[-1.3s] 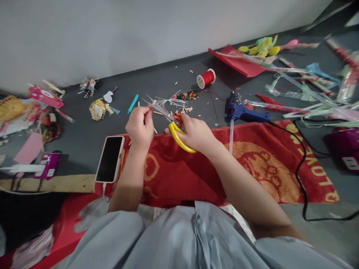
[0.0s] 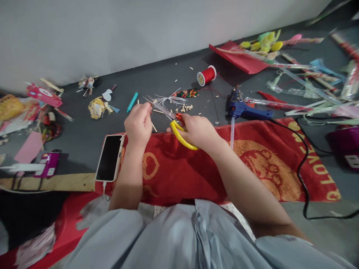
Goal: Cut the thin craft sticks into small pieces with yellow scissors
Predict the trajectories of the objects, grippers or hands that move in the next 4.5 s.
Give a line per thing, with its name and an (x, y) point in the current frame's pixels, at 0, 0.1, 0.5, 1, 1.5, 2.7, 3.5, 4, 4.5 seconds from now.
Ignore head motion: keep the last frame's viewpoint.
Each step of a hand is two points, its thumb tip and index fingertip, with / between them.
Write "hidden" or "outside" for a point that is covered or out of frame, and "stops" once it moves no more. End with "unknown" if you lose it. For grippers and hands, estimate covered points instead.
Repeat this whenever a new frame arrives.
yellow and red handled scissors: (174, 121) (174, 121) (171, 123) (180, 110) (177, 112) (170, 123) (172, 122) (174, 121) (175, 119)
long thin wooden craft stick: (135, 124) (135, 124) (132, 117) (132, 85) (123, 92) (135, 120) (138, 121) (139, 123) (140, 123)
left hand: (148, 109)/(154, 107) (148, 109)/(153, 108) (150, 110)/(150, 106) (196, 138)/(184, 114) (195, 140)/(181, 115) (151, 106)/(152, 108) (152, 105)/(154, 110) (152, 106)/(157, 111) (152, 107)/(157, 106)
right hand: (167, 127)/(182, 127) (167, 127)/(182, 127) (162, 128)/(176, 133) (169, 117)/(172, 127) (168, 119)/(171, 126) (161, 130)/(177, 137) (163, 128)/(179, 136) (165, 129)/(181, 127) (166, 128)/(182, 126)

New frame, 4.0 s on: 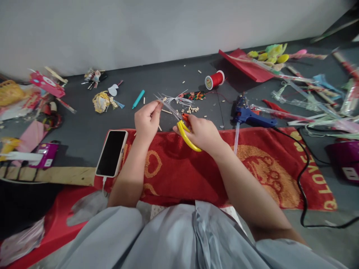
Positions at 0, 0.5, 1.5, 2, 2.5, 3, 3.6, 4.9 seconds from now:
yellow and red handled scissors: (181, 120) (181, 119) (187, 111) (184, 112) (184, 113) (179, 120) (178, 121) (183, 119)
long thin wooden craft stick: (147, 120) (148, 119) (147, 90) (144, 93) (143, 96) (143, 116) (146, 118) (157, 120)
left hand: (162, 103)/(165, 109) (162, 104)/(165, 105) (200, 136)/(189, 113) (198, 135)/(186, 115) (184, 122)/(182, 113) (161, 104)/(161, 109) (159, 103)/(161, 107) (170, 108)/(171, 110)
right hand: (172, 128)/(187, 127) (173, 127)/(187, 126) (176, 117)/(182, 126) (174, 120)/(179, 127) (175, 119)/(180, 127) (168, 125)/(183, 136) (168, 129)/(183, 134) (173, 128)/(189, 122)

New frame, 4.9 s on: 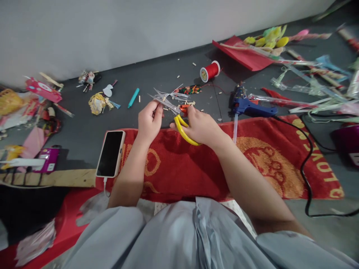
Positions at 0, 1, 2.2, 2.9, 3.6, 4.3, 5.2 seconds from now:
yellow and red handled scissors: (178, 114) (178, 116) (180, 111) (204, 94) (253, 79) (274, 84) (251, 89)
long thin wooden craft stick: (151, 117) (151, 119) (151, 120) (135, 119) (134, 124) (140, 123) (136, 124)
left hand: (163, 104)/(166, 106) (163, 107)/(166, 113) (162, 107)/(166, 110) (146, 101)/(148, 92) (157, 109)/(152, 112) (154, 114)/(153, 103) (151, 113)/(149, 106)
right hand: (168, 125)/(185, 118) (171, 121)/(183, 119) (171, 116)/(185, 126) (199, 85)/(183, 111) (258, 60)/(211, 93) (300, 67)/(265, 79) (274, 69)/(240, 85)

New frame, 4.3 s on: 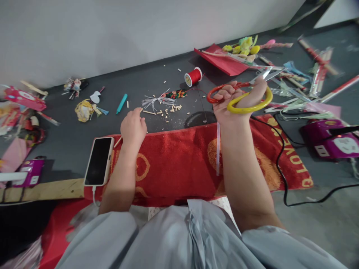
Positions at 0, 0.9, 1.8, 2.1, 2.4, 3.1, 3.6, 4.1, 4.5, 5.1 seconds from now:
yellow and red handled scissors: (246, 89) (227, 94) (207, 97) (197, 97) (164, 120) (162, 123) (162, 122) (161, 124) (166, 115) (164, 114)
long thin wooden craft stick: (128, 129) (125, 130) (123, 133) (128, 129) (133, 122) (135, 125) (134, 124) (134, 124) (133, 108) (124, 105)
left hand: (142, 119)/(141, 109) (139, 119)/(137, 111) (132, 123)/(135, 117) (136, 118)/(138, 111) (137, 110)/(142, 109) (143, 114)/(148, 120) (144, 114)/(146, 123) (144, 113)/(146, 121) (150, 121)/(149, 117) (176, 143)/(168, 108)
right hand: (264, 74)/(237, 85) (243, 77)/(217, 91) (206, 75)/(192, 102) (193, 84)/(185, 109) (157, 123)/(171, 129) (153, 130)/(170, 127) (154, 128)/(171, 128) (153, 130)/(169, 132) (157, 118)/(169, 125) (157, 122)/(162, 127)

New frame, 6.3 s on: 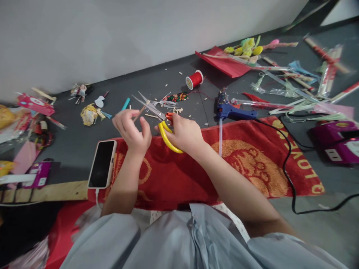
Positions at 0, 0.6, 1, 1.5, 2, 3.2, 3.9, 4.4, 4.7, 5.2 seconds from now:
yellow and red handled scissors: (163, 120) (162, 124) (163, 123) (163, 123) (163, 124) (168, 115) (168, 115) stops
long thin wooden craft stick: (135, 119) (135, 125) (135, 125) (135, 124) (137, 124) (131, 105) (127, 107) (125, 113) stops
left hand: (142, 120)/(141, 115) (142, 116)/(143, 115) (143, 116)/(145, 115) (143, 116)/(145, 114) (146, 116)/(148, 115) (179, 151)/(167, 111) (183, 151)/(169, 113) (182, 149)/(164, 112) (183, 147)/(166, 114) (180, 147)/(165, 113)
right hand: (155, 126)/(171, 125) (154, 130)/(170, 126) (154, 130)/(170, 125) (154, 130)/(170, 129) (154, 130)/(171, 131) (160, 119)/(165, 127) (158, 121)/(162, 128) stops

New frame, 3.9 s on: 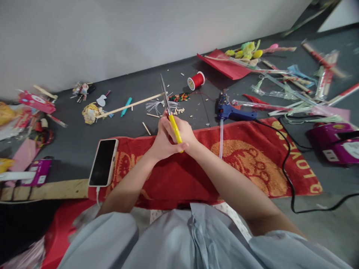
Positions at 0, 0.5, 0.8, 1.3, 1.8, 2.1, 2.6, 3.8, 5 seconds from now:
yellow and red handled scissors: (171, 114) (168, 115) (168, 115) (168, 114) (169, 114) (168, 117) (166, 121) stops
long thin wooden craft stick: (130, 105) (128, 111) (129, 110) (129, 109) (143, 111) (143, 117) (139, 125) stops
left hand: (185, 150)/(171, 112) (184, 147)/(167, 111) (185, 146)/(168, 113) (182, 146)/(168, 112) (164, 127)/(160, 110) (152, 118)/(150, 108) (148, 115)/(150, 115) (148, 115)/(152, 116) (151, 114)/(153, 122)
right hand: (161, 120)/(164, 127) (159, 121)/(164, 128) (160, 120)/(164, 128) (159, 120)/(164, 127) (164, 119)/(176, 122) (162, 122)/(176, 122) (159, 126)/(173, 124) stops

